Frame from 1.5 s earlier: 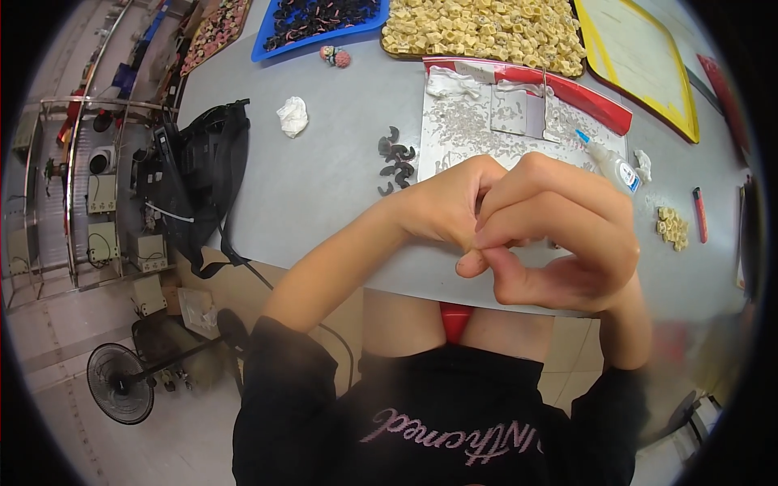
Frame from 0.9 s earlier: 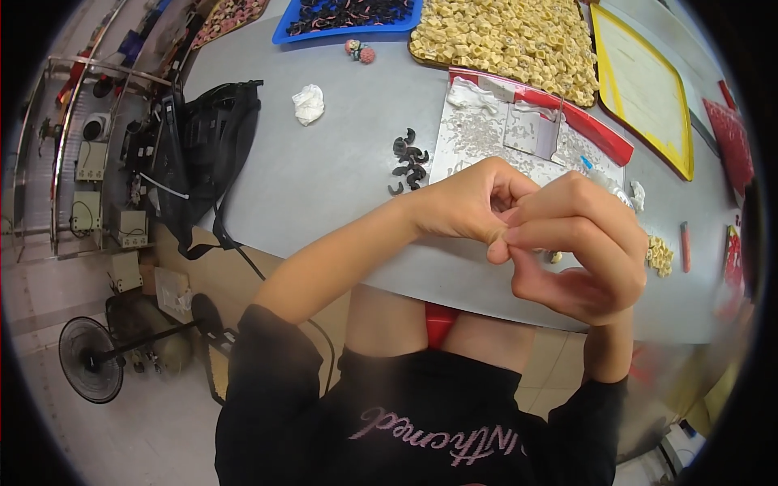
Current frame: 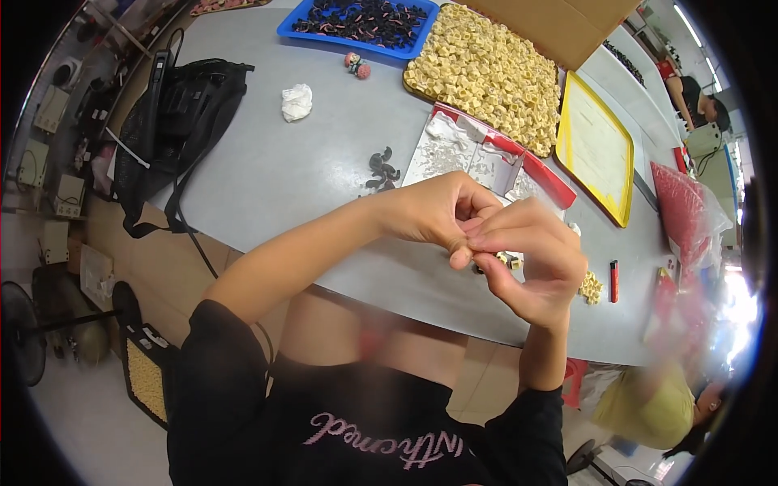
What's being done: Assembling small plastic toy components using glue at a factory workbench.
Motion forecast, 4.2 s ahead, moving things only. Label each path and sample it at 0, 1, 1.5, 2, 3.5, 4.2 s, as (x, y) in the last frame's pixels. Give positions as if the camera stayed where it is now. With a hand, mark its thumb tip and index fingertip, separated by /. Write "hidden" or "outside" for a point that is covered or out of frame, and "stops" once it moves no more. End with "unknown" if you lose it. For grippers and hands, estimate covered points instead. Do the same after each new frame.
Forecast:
left hand: (475, 283)/(472, 244) (456, 295)/(476, 249) (458, 275)/(445, 216) (458, 276)/(448, 217) (472, 282)/(475, 259) (480, 281)/(478, 259)
right hand: (479, 253)/(480, 240) (484, 254)/(484, 237) (463, 260)/(477, 243) (475, 257)/(477, 247) (465, 266)/(476, 254) (471, 260)/(476, 250)

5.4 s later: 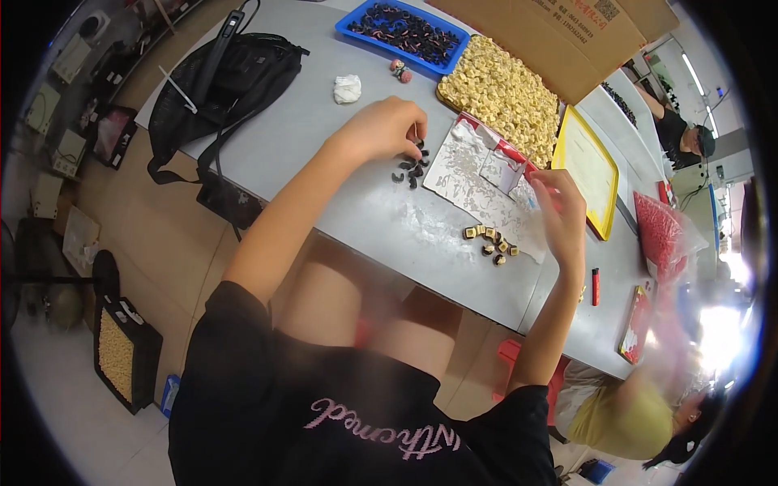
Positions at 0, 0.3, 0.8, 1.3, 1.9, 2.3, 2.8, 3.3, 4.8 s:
glue bottle with blue nozzle: (539, 202) (537, 205) (546, 216) (543, 226) stops
bunch of black-and-cream toy heads: (491, 242) (491, 242) (491, 242) (491, 242) (491, 242) (482, 229) (474, 236) stops
single black-and-cream toy head: hidden hidden hidden hidden hidden hidden hidden (489, 224) (493, 272)
left hand: (418, 154)/(415, 136) (419, 161)/(414, 144) (435, 136)/(432, 130) (518, 173)/(523, 169) (504, 153)/(511, 144) (512, 164)/(514, 158) (511, 164)/(511, 160) (512, 165)/(511, 162) (509, 162)/(509, 156)
right hand: (538, 184)/(535, 176) (536, 186)/(534, 180) (549, 205)/(550, 199) (533, 235)/(550, 218) (465, 248)/(503, 223) (481, 237)/(496, 225) (467, 239)/(497, 220) (483, 232)/(496, 220) (502, 291)/(496, 260)

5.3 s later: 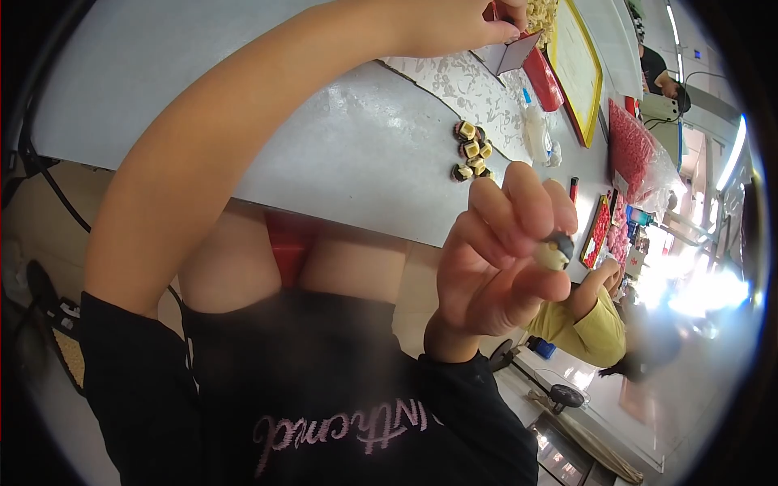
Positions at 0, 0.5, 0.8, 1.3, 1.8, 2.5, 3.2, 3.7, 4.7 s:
bunch of black-and-cream toy heads: (472, 151) (472, 151) (472, 151) (472, 151) (472, 151) (474, 153) (476, 163) (596, 73) (577, 70)
single black-and-cream toy head: (554, 252) (539, 256) (540, 262) hidden hidden hidden hidden hidden hidden
left hand: (517, 31)/(514, 23) (513, 30)/(510, 22) (513, 30)/(510, 22) (511, 28)/(509, 20) (516, 31)/(515, 22) (511, 30)/(507, 20) (511, 35)/(513, 24) (489, 21)/(501, 15) (466, 8)/(485, 4)
right hand: (565, 313)/(557, 223) (563, 315)/(531, 227) (562, 315)/(536, 227) (581, 248)/(555, 184) (462, 147)/(515, 133) (453, 134)/(476, 129) (452, 144)/(476, 150) (588, 56)/(588, 69) (511, 140)/(532, 127)

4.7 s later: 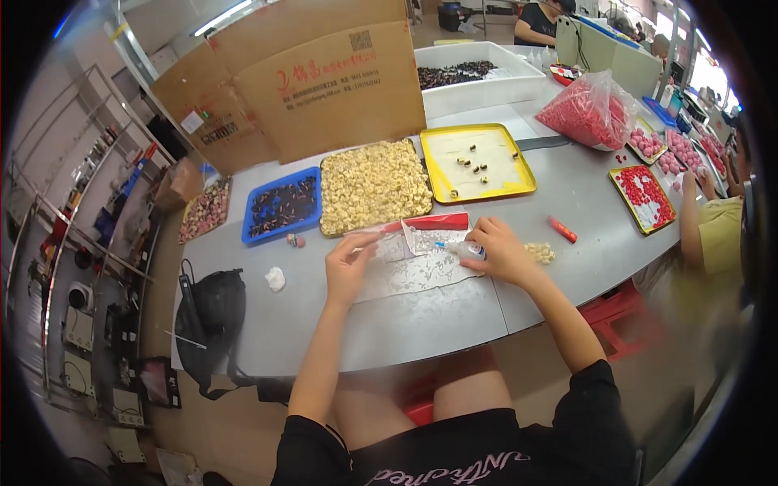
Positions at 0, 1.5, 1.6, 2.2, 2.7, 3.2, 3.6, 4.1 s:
glue bottle with blue nozzle: (468, 250) (452, 203) (451, 206) (445, 219) stops
left hand: (373, 247)/(376, 236) (416, 273)/(415, 254) (417, 273)/(412, 253) (417, 272)/(399, 250) unknown
right hand: (468, 262)/(471, 241) (463, 193)/(439, 198) (461, 194)/(439, 199) (452, 200)/(439, 209) stops

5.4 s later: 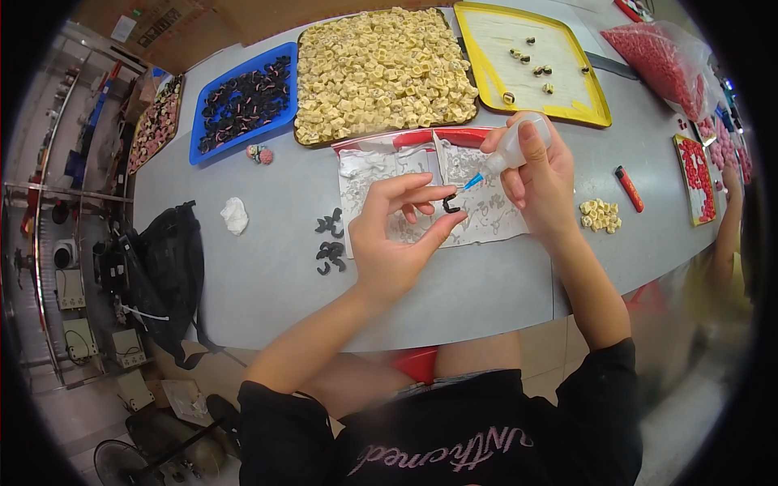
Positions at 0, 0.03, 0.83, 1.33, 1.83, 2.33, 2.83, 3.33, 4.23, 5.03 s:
glue bottle with blue nozzle: (517, 145) (517, 144) (547, 134) (498, 204) stops
black curved plastic piece: (449, 204) (449, 204) (423, 184) (412, 169) (426, 172) (414, 167) (415, 170) (423, 185) (432, 205) (448, 227)
cream plastic toy head piece: hidden hidden hidden hidden hidden hidden (446, 150) (434, 183) (443, 203) (456, 228)
left hand: (457, 218)/(422, 179) (457, 217)/(422, 179) (436, 198)/(398, 164) (420, 180)/(388, 155) (438, 181)/(406, 154) (428, 175)/(396, 149) (423, 181)/(387, 153) (432, 200)/(394, 171) (433, 213)/(409, 197) (447, 228)/(432, 214)
right hand: (532, 120)/(508, 130) (533, 119)/(508, 130) (540, 145)/(547, 121) (553, 212)/(562, 201) (583, 225)/(589, 218) (575, 181)/(579, 173) (454, 157)/(449, 142) (445, 186)/(442, 170) (451, 203)/(412, 203) (465, 232)/(430, 230)

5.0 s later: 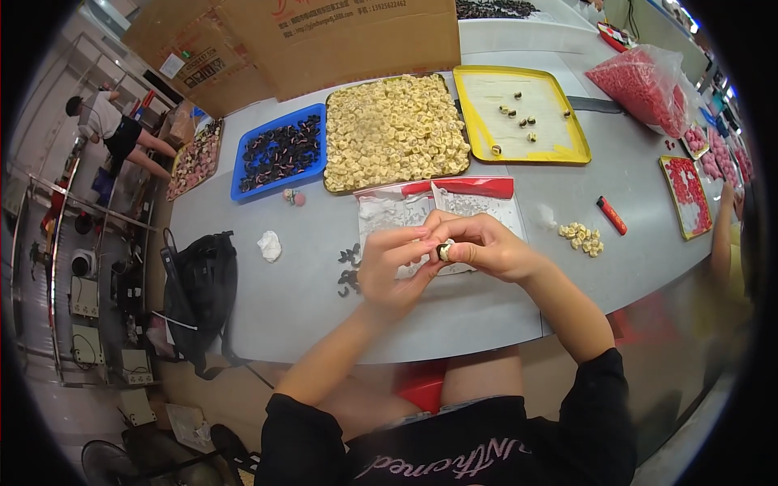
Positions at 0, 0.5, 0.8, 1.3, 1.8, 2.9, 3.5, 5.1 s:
black curved plastic piece: (440, 252) (445, 267) (445, 271) (448, 272) (448, 264) hidden hidden hidden
cream plastic toy head piece: (446, 252) (452, 266) (451, 271) (455, 271) (456, 262) (451, 262) (431, 228) hidden
left hand: (441, 255)/(427, 241) (451, 269)/(443, 256) (451, 274)/(443, 262) (448, 277)/(444, 262) (450, 266)/(440, 255) (449, 264)/(438, 253) (434, 238)/(434, 216) (438, 243)/(457, 224)
right hand: (451, 252)/(427, 254) (456, 274)/(441, 277) (456, 280)/(440, 284) (457, 276)/(446, 281) (461, 261)/(441, 273) (456, 254)/(433, 271) (445, 240)/(434, 212) (444, 248)/(432, 230)

